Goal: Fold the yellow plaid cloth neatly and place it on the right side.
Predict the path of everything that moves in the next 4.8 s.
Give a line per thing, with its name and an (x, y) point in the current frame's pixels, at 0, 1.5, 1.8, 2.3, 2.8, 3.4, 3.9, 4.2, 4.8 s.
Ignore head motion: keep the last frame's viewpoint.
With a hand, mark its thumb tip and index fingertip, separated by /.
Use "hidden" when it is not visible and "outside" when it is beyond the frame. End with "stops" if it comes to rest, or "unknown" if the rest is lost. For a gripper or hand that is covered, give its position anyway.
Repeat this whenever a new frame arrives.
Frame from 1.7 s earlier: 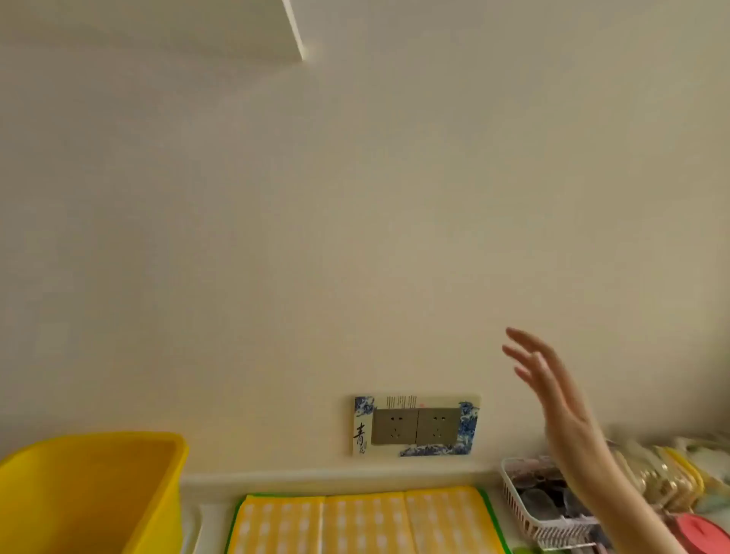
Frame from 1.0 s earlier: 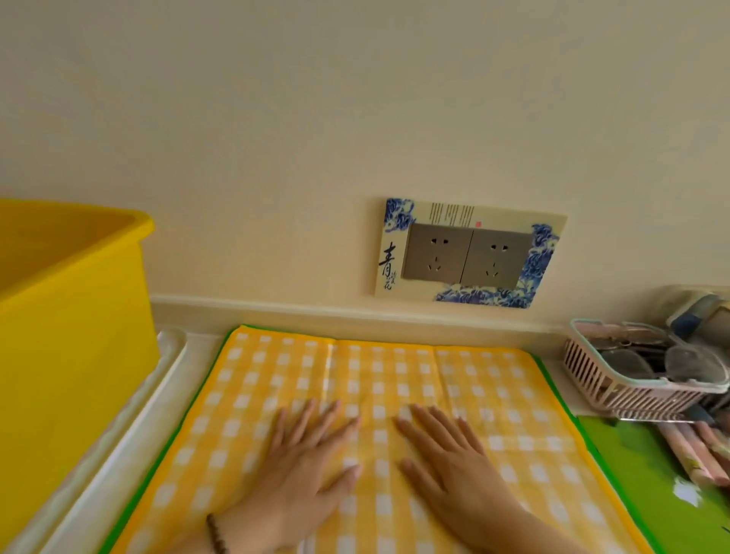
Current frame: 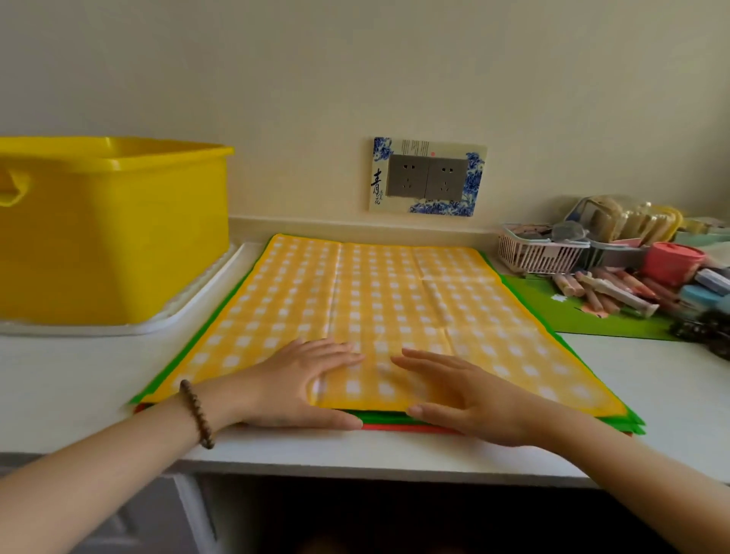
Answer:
left hand: (357, 423)/(372, 353) (362, 283)/(360, 262) (358, 306)/(357, 286) (359, 310)/(351, 285) (364, 317)/(357, 289) (364, 315)/(358, 291) (323, 317)/(327, 295) (325, 315)/(320, 290) (341, 307)/(347, 307)
right hand: (408, 410)/(388, 356) (413, 267)/(411, 267) (382, 269)/(377, 261) (376, 300)/(379, 283) (474, 306)/(479, 288) (372, 318)/(375, 295) (376, 319)/(374, 294) (376, 316)/(375, 298) (412, 322)/(401, 311)

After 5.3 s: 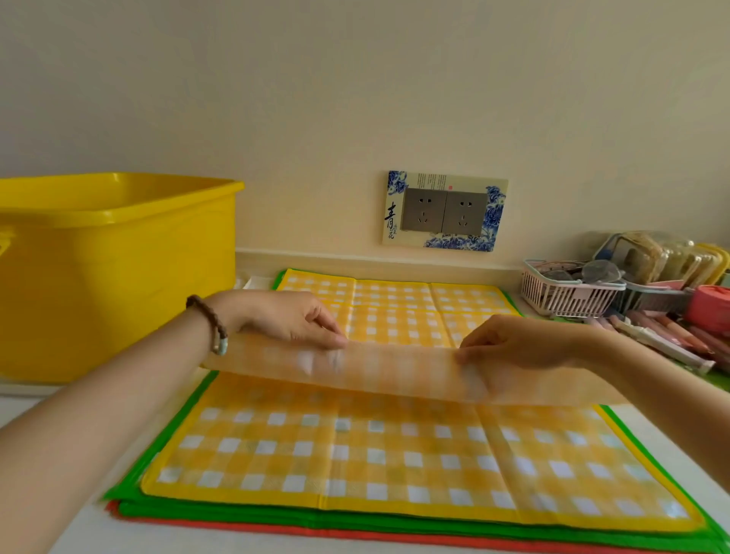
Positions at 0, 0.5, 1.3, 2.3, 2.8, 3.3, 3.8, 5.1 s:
yellow plaid cloth: (394, 356) (403, 342) (402, 355) (395, 350) (391, 353) (393, 352) (397, 353) (413, 372)
left hand: (349, 342)/(349, 351) (378, 321)/(379, 303) (365, 347)/(365, 324) (371, 351)/(366, 324) (334, 343)/(330, 320) (367, 316)/(355, 301) (397, 320)/(380, 323) (378, 375)/(372, 338)
right hand: (451, 353)/(456, 377) (431, 316)/(432, 320) (373, 336)/(373, 327) (413, 352)/(416, 328) (397, 369)/(401, 337) (395, 366)/(405, 335) (406, 357)/(415, 334) (425, 367)/(415, 343)

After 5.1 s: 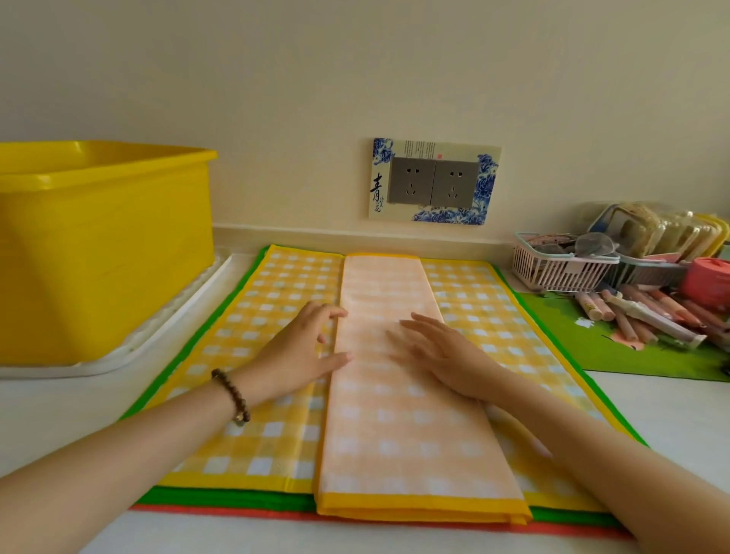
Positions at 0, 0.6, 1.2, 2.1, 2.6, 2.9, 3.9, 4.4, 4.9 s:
yellow plaid cloth: (394, 348) (393, 350) (406, 310) (388, 306) (388, 306) (389, 307) (390, 323) (391, 335) (392, 347)
left hand: (356, 352)/(351, 315) (340, 501)/(366, 382) (311, 301)/(347, 335) (373, 345)/(369, 314) (372, 350)/(370, 318) (371, 349)/(370, 319) (361, 376)/(378, 327) unknown
right hand: (406, 344)/(397, 319) (481, 413)/(441, 387) (451, 325)/(463, 354) (377, 336)/(372, 315) (397, 346)/(403, 317) (433, 350)/(433, 320) (473, 362)/(451, 353) unknown

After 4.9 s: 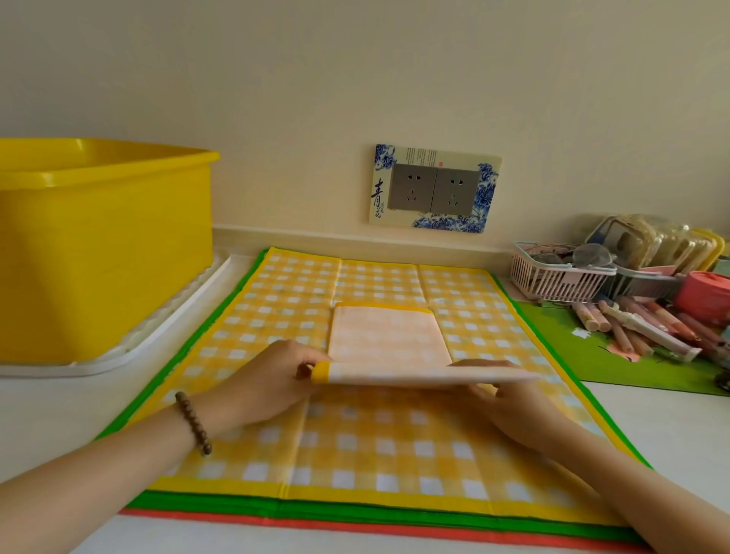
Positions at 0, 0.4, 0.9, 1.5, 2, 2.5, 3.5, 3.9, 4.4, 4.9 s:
yellow plaid cloth: (390, 354) (393, 327) (383, 340) (380, 343) (384, 345) (383, 348) (393, 336) (484, 301) (683, 377) (663, 408)
left hand: (339, 381)/(355, 382) (345, 361)/(331, 362) (353, 316)/(351, 296) (363, 313)/(348, 323) (359, 322)/(356, 298) (359, 323)/(355, 300) (367, 314)/(353, 288) (435, 282)/(445, 299) (608, 348)/(611, 349) (610, 380)/(587, 353)
right hand: (454, 384)/(438, 382) (442, 358)/(450, 350) (401, 308)/(393, 301) (377, 332)/(383, 310) (404, 321)/(405, 300) (387, 321)/(399, 300) (424, 327)/(423, 326) (526, 287)/(518, 270) outside outside/(721, 400)

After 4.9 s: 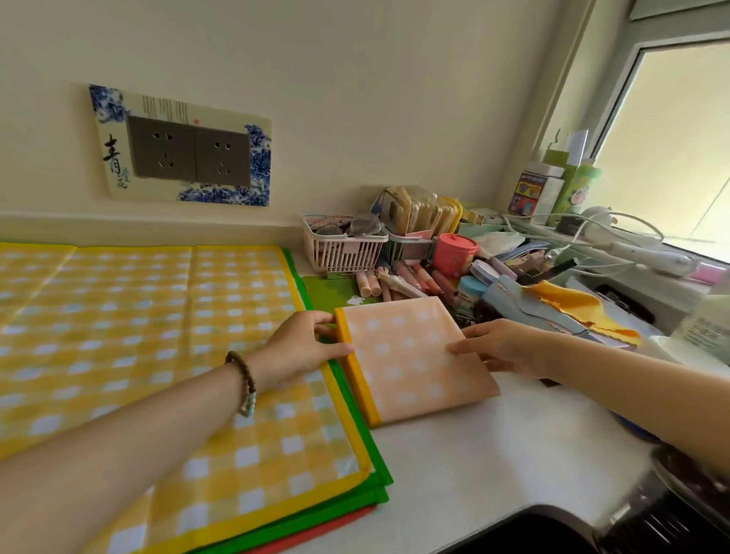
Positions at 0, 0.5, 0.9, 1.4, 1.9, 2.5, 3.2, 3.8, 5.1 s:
yellow plaid cloth: (413, 358) (408, 364) (394, 355) stops
yellow plaid cloth: (131, 348) (131, 348) (131, 348) (131, 348) (116, 350) (138, 328) (156, 328) (160, 323) (147, 320)
left hand: (357, 345)/(347, 321) (350, 345)/(327, 306) (263, 363)/(261, 316) outside/(41, 430) outside outside (8, 337)/(30, 321) (10, 351)/(38, 318) outside/(51, 329)
right hand: (446, 350)/(446, 342) (445, 350)/(451, 332) (321, 371)/(330, 326) outside/(80, 451) outside (80, 337)/(87, 335) (124, 297)/(127, 288) (25, 350)/(45, 322) (25, 379)/(50, 337)

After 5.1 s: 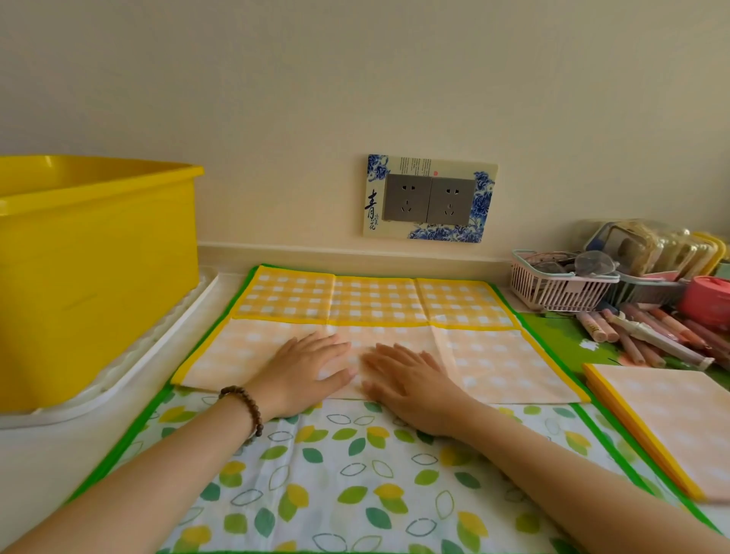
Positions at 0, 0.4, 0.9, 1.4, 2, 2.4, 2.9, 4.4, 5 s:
yellow plaid cloth: (376, 337) (377, 338) (374, 336) (372, 338) (375, 337) (384, 372) (390, 355) (384, 350) (384, 349)
left hand: (358, 373)/(354, 340) (352, 381)/(355, 345) (295, 373)/(298, 338) (343, 392)/(344, 349) (327, 364)/(322, 386) (329, 354)/(321, 371) (363, 334)/(365, 312) (352, 357)/(353, 332) (357, 360)/(353, 333)
right hand: (365, 378)/(362, 347) (364, 384)/(362, 350) (368, 384)/(362, 350) (399, 387)/(383, 369) (424, 384)/(408, 369) (446, 371)/(432, 378) (419, 330)/(417, 329) (434, 346)/(439, 326) (445, 344)/(450, 322)

